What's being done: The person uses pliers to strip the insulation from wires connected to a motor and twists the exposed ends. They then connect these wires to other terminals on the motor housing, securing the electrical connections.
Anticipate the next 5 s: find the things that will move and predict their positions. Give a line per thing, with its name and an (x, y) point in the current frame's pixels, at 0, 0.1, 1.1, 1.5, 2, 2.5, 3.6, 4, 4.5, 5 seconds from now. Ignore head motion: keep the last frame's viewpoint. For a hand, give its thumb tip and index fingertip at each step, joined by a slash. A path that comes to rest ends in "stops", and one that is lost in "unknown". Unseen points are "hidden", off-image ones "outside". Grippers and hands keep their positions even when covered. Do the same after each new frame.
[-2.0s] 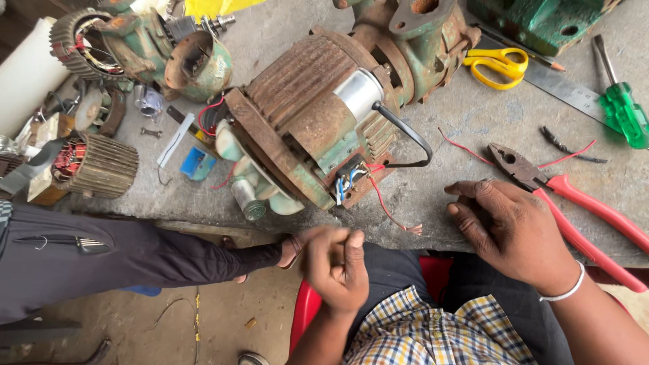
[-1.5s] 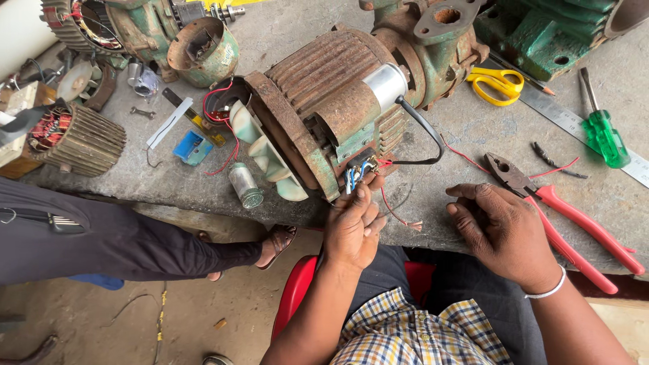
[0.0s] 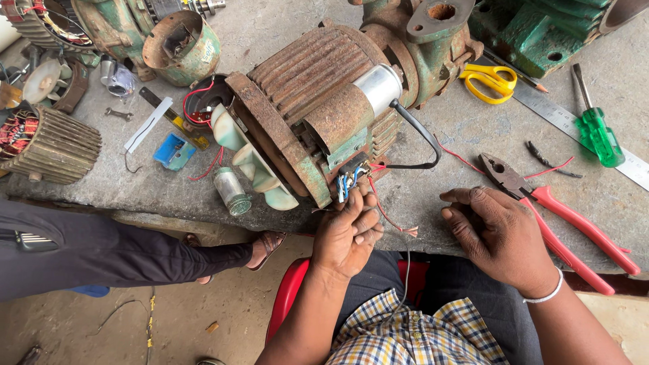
thin black wire: (407, 243) (410, 239) (404, 240) (405, 244) (385, 248) (353, 258) (359, 245) (362, 251) (365, 259) (369, 268)
left hand: (351, 194)/(366, 189) (351, 191)/(363, 189) (348, 191)/(362, 185) (351, 196)/(362, 189) (364, 218)/(361, 209) (358, 209)/(352, 201) (355, 195)/(353, 192) (356, 191)/(350, 197) (364, 252)/(357, 230) (364, 276)/(365, 265)
right hand: (448, 217)/(450, 201) (448, 217)/(449, 201) (447, 218)/(448, 202) (448, 218)/(449, 202) (446, 217)/(449, 202) (445, 219)/(447, 203) (443, 218)/(447, 202) (444, 220)/(447, 203) (444, 216)/(447, 199) (412, 294)/(419, 263)

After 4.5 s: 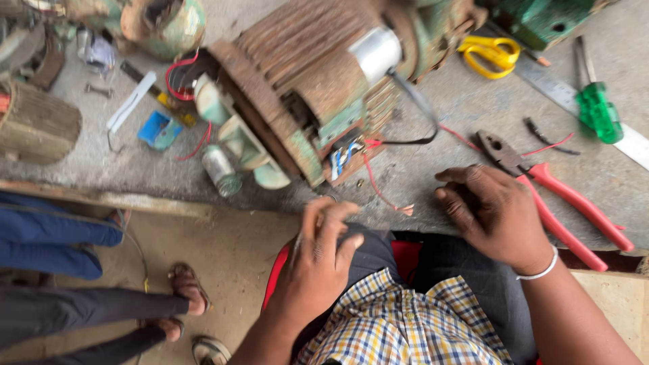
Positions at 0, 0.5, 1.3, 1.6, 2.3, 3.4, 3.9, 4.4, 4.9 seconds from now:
thin black wire: (361, 242) (365, 250) (394, 274) (389, 263) (388, 258) (378, 250) (381, 245) (375, 241) (374, 237)
left hand: (360, 234)/(353, 211) (360, 258)/(361, 248) (378, 280)/(379, 270) (376, 269)/(377, 258) (371, 266)/(372, 255) (354, 250)/(361, 244) (354, 249)/(359, 242) (355, 248)/(359, 238) (359, 201)/(363, 194)
right hand: (443, 198)/(446, 181) (408, 276)/(417, 245) (412, 276)/(415, 283) (424, 277)/(422, 248) (409, 272)/(417, 256) (393, 258)/(400, 260) (398, 249)/(409, 256) (391, 245)/(392, 238) (378, 186)/(377, 184)

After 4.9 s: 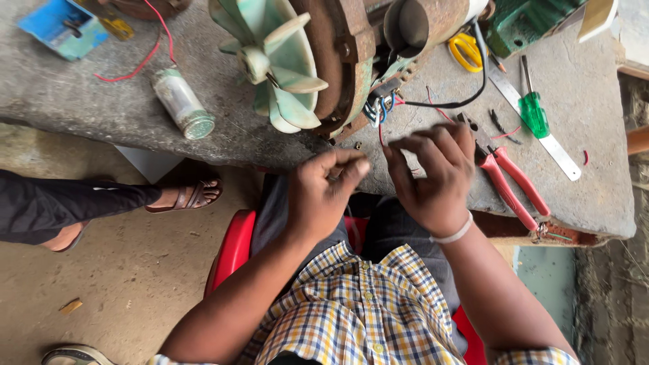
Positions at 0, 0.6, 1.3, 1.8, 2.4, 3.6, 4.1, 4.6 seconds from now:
thin black wire: (374, 206) (375, 202) (364, 200) (363, 128) (359, 126) (364, 132) (368, 134) (378, 130)
left hand: (367, 166)/(366, 160) (366, 135)/(369, 133) (357, 140)/(357, 132) (358, 137)/(359, 130) (352, 141)/(351, 128) (353, 148)/(355, 131) (363, 153)/(361, 146) (376, 156)/(372, 152)
right hand: (392, 152)/(399, 149) (377, 132)/(383, 124) (379, 129)/(390, 131) (394, 118)/(394, 117) (379, 119)/(390, 121) (391, 156)/(392, 149) (381, 153)/(382, 145) (396, 159)/(393, 153)

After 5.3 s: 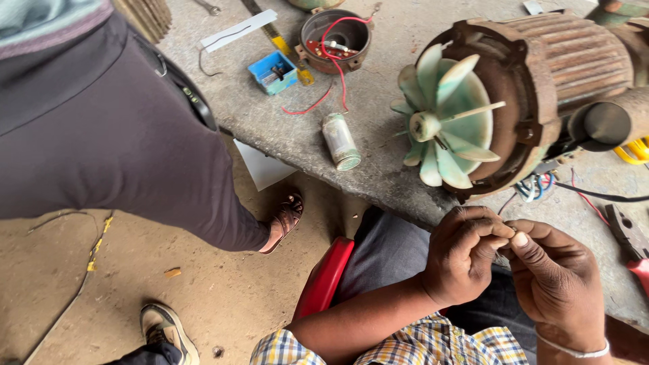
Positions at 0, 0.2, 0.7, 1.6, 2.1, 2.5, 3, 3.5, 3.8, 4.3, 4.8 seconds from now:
thin black wire: (504, 206) (499, 208) (486, 212) (484, 214) (486, 210) (505, 204) (502, 205) (501, 207) (501, 207) (492, 220) (497, 212)
left hand: (505, 234)/(508, 229) (503, 237)/(511, 237) (492, 235)/(500, 227) (488, 232)/(478, 221) (485, 230)/(481, 218) (501, 230)/(491, 211) (505, 226)/(492, 217) (503, 227)/(492, 217) (502, 227)/(490, 217) (492, 229)/(487, 217) (491, 231)/(487, 219)
right hand: (522, 240)/(511, 226) (516, 246)/(503, 233) (497, 246)/(492, 232) (505, 212)/(518, 208) (506, 214)/(517, 210) (527, 211)/(535, 207) (529, 207)/(534, 209) (529, 211)/(538, 216) (527, 211)/(538, 213) (523, 212)/(530, 214) (516, 215)/(533, 212)

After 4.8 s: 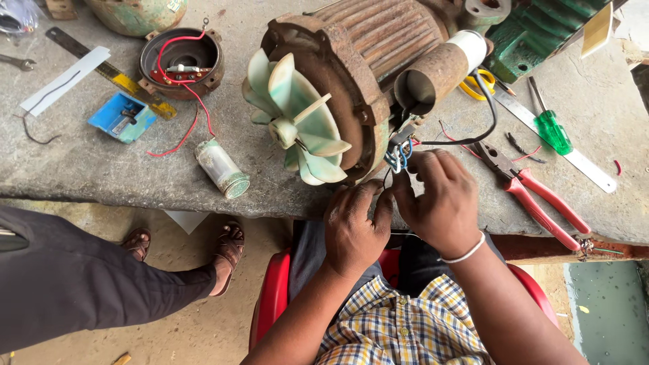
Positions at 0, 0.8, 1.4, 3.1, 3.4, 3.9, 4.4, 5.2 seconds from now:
red-handled pliers: (522, 186) (522, 186) (522, 186) (504, 181) (525, 182) (509, 242) (463, 207) (445, 229)
thin black wire: (385, 177) (383, 178) hidden hidden (403, 227) hidden hidden (383, 238)
left hand: (388, 196)/(381, 186) (385, 193)/(379, 185) (390, 192)/(385, 180) (339, 176)/(366, 183) (357, 173)/(369, 168) (376, 175)/(390, 172) stops
right hand: (400, 174)/(412, 167) (395, 175)/(407, 171) (399, 174)/(411, 163) (492, 219)/(525, 174) (532, 205)/(534, 181) (513, 284)/(505, 246) (486, 242)/(491, 194) (477, 264)/(464, 235)

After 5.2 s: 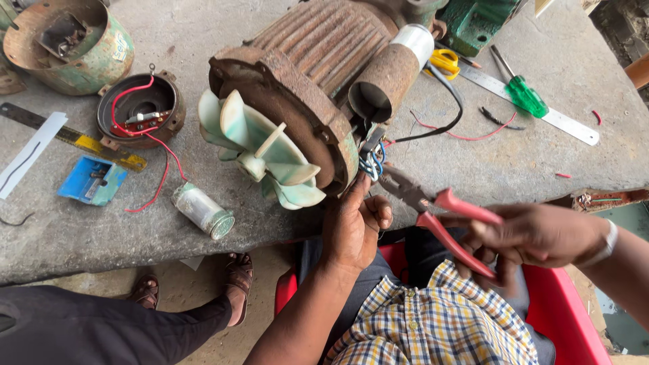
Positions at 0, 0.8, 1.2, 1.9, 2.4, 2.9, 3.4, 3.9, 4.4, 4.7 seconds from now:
red-handled pliers: (439, 211) (451, 192) (449, 200) (449, 194) (444, 201) (450, 199) (444, 199) (443, 198) (442, 213) (443, 202)
right hand: (475, 240)/(459, 212) (478, 219)/(468, 177) (463, 233)/(452, 197) (467, 228)/(469, 178) (459, 243)/(452, 203) (455, 249)/(461, 179) (450, 246)/(453, 179) (462, 248)/(460, 180) (476, 244)/(447, 213) (462, 256)/(457, 186)

